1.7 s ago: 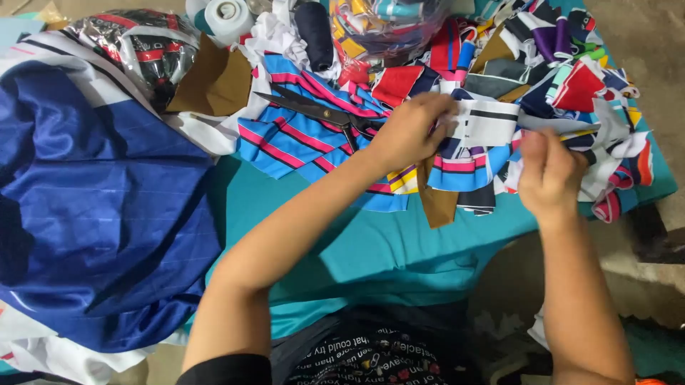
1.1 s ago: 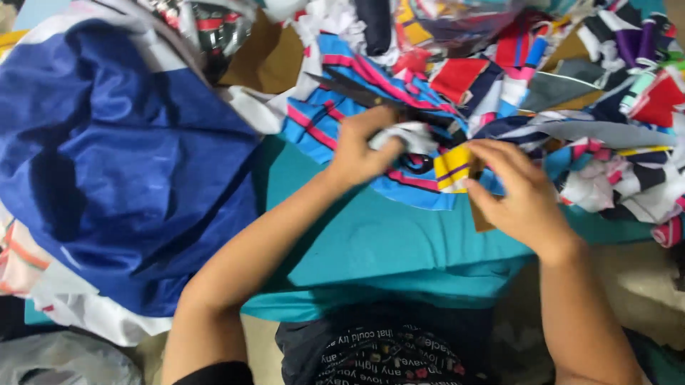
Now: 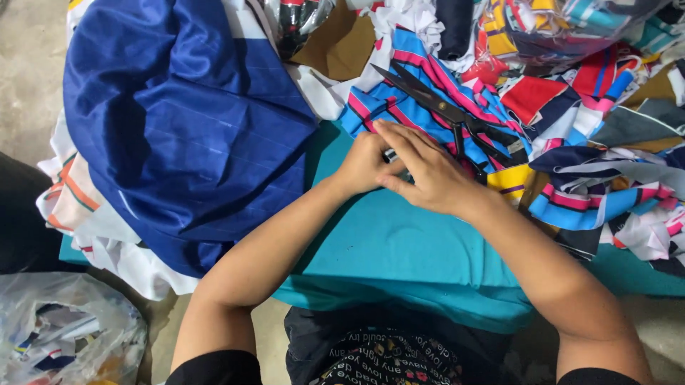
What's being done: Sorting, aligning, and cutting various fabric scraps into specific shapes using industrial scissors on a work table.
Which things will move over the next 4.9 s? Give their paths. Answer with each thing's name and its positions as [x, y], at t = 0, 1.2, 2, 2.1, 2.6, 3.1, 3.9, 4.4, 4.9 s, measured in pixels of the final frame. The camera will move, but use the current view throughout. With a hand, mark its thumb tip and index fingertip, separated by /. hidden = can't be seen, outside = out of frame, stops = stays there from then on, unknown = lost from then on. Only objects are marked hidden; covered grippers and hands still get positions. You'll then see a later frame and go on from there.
white fabric strip with black stripe: [393, 160] [413, 144] [390, 155] [395, 155] [415, 135] [425, 131] [397, 150] [390, 159] [396, 161]
left hand: [422, 156]/[402, 160] [403, 127]/[406, 130] [373, 110]/[384, 102] [378, 113]/[383, 96] [410, 153]/[414, 116] [416, 162]/[413, 174] [392, 133]/[399, 127] [415, 166]/[412, 154] [413, 150]/[389, 165]
right hand: [377, 178]/[375, 128] [419, 125]/[411, 128] [402, 154]/[407, 164] [402, 148]/[398, 157] [437, 115]/[439, 89] [443, 111]/[449, 88] [396, 164]/[415, 171] [362, 167]/[374, 98] [603, 343]/[569, 315]

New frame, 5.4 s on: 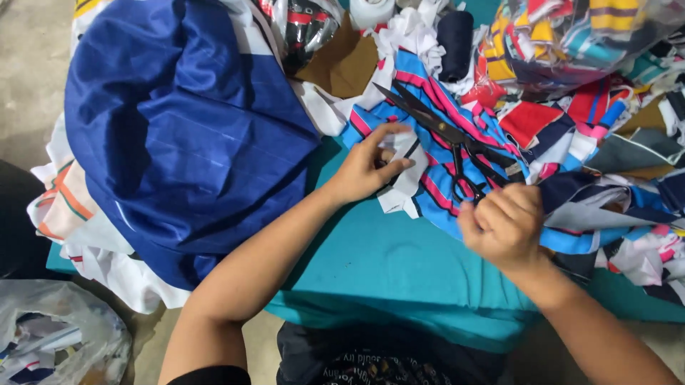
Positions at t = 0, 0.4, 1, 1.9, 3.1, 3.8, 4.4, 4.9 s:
white fabric strip with black stripe: [402, 173] [399, 162] [408, 157] [436, 141] [393, 163] [405, 164] [404, 170] [415, 169]
left hand: [405, 162]/[407, 128] [386, 135]/[408, 123] [382, 144]/[397, 126] [419, 178]/[412, 187] [367, 123]/[377, 153] [330, 107]/[341, 97] [366, 139]/[389, 119] [407, 150]/[405, 147]
right hand: [467, 202]/[489, 232] [387, 160]/[407, 144] [430, 154]/[418, 149] [464, 145]/[446, 115] [390, 167]/[401, 179] [410, 170]/[412, 177] [400, 164]/[401, 161] [412, 140]/[416, 137]

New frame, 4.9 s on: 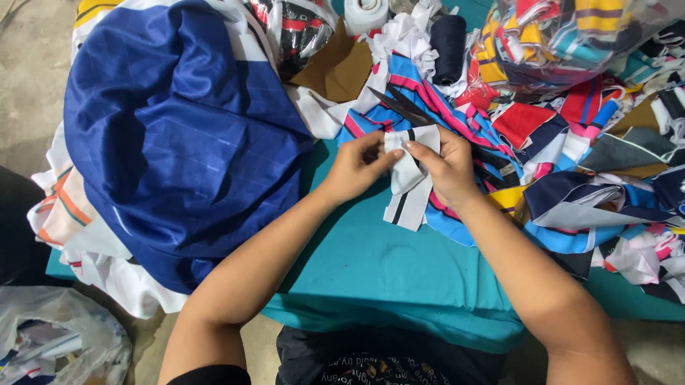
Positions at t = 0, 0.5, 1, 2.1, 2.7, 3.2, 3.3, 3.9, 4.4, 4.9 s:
white fabric strip with black stripe: [409, 171] [410, 172] [404, 169] [421, 158] [418, 169] [400, 155] [402, 153] [414, 159] [405, 153] [411, 147]
left hand: [401, 152]/[399, 149] [391, 147]/[394, 150] [390, 142]/[385, 144] [380, 153]/[397, 148] [417, 199]/[409, 210] [389, 141]/[395, 142] [394, 150]/[400, 150] [399, 170]/[403, 175] [400, 163]/[401, 171] [413, 179]/[406, 185]
right hand: [406, 142]/[410, 139] [407, 139]/[410, 139] [392, 159]/[399, 155] [423, 153]/[408, 136] [429, 131]/[430, 113] [419, 137]/[450, 132] [413, 149]/[431, 130] [439, 129]/[420, 118] [440, 171]/[420, 131] [375, 218]/[366, 154]

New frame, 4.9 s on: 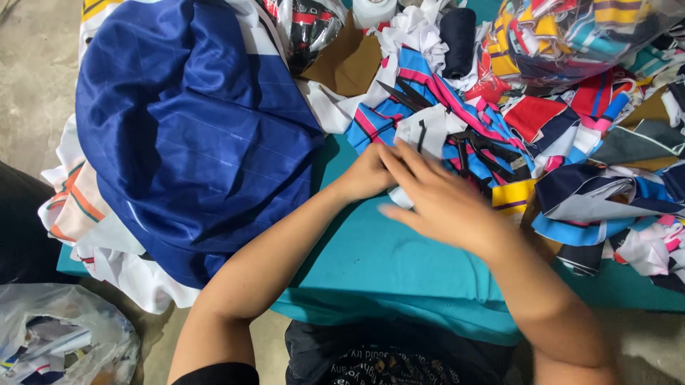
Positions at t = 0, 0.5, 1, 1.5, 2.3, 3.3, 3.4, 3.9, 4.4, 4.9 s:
white fabric strip with black stripe: [424, 139] [423, 147] [422, 145] [410, 141] [411, 149] [413, 147] [412, 137] [421, 141] stops
left hand: [426, 170]/[419, 177] [422, 169]/[412, 178] [415, 160]/[416, 163] [388, 127]/[386, 106] [402, 145]/[408, 135] [398, 143]/[405, 133] [380, 132]/[382, 112] [407, 138]/[416, 144] [409, 151]/[412, 150] [400, 155]/[412, 147]
right hand: [388, 211]/[379, 146] [485, 215]/[480, 164] [450, 131]/[423, 119] [444, 137]/[427, 109] [423, 160]/[411, 115] [437, 127]/[442, 127] [465, 116]/[468, 115] [416, 149]/[427, 145] [413, 156]/[417, 149] [438, 132]/[437, 127]

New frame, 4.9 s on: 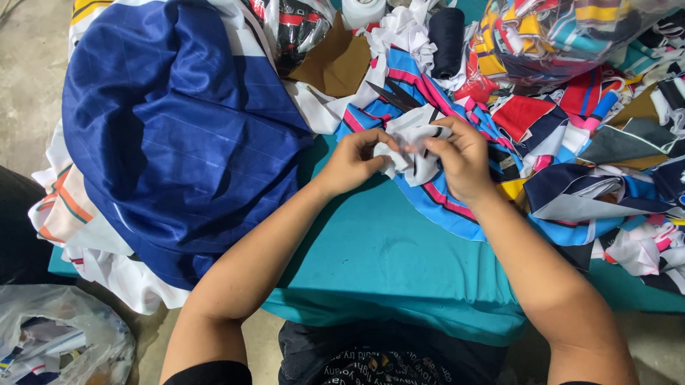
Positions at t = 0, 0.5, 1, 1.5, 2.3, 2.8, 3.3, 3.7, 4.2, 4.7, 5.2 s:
white fabric strip with black stripe: [411, 148] [407, 150] [407, 158] [412, 154] [408, 149] [410, 148] [410, 149] [408, 147] [410, 148] [369, 155] [364, 208]
left hand: [388, 157]/[400, 149] [383, 156]/[398, 153] [390, 167]/[399, 158] [396, 157]/[402, 146] [391, 153]/[394, 147] [394, 150]/[398, 152] [392, 155]/[398, 148] [390, 142]/[398, 147] [392, 148]/[396, 160] [332, 129]/[339, 145] [271, 169]/[275, 184]
right hand: [425, 134]/[424, 129] [417, 147]/[414, 142] [403, 168]/[398, 166] [423, 157]/[424, 157] [399, 157]/[399, 154] [404, 149]/[408, 151] [404, 147]/[403, 150] [402, 146]/[405, 144] [404, 155]/[413, 151] [398, 193]/[393, 176] [436, 247]/[434, 235]

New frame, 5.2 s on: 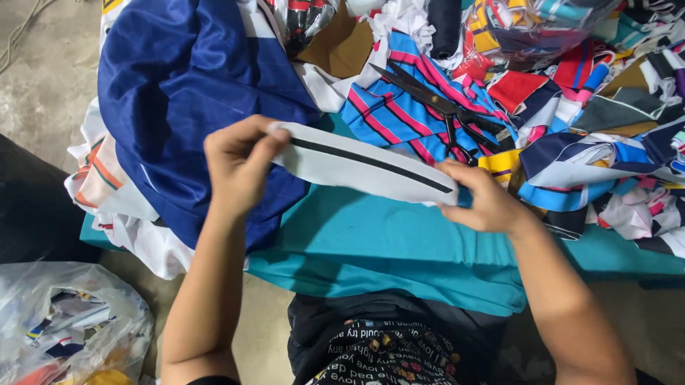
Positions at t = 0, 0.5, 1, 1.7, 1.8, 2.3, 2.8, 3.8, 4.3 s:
white fabric strip with black stripe: [366, 167] [365, 192] [412, 154] [396, 164] [392, 173] [393, 174] [400, 170] [436, 176] [434, 169]
left hand: [283, 127]/[286, 141] [248, 134]/[251, 149] [273, 127]/[279, 141] [267, 132]/[270, 148] [277, 139]/[281, 151] [277, 135]/[281, 150] [282, 144]/[289, 150] [330, 173]/[329, 174] [316, 166]/[307, 161]
right hand: [434, 208]/[432, 196] [466, 239]/[462, 219] [561, 174]/[569, 165] [526, 183]/[514, 164] [507, 195]/[500, 174] [507, 201]/[513, 208] [513, 185]/[510, 175] [546, 157]/[546, 153] [558, 153]/[555, 152]

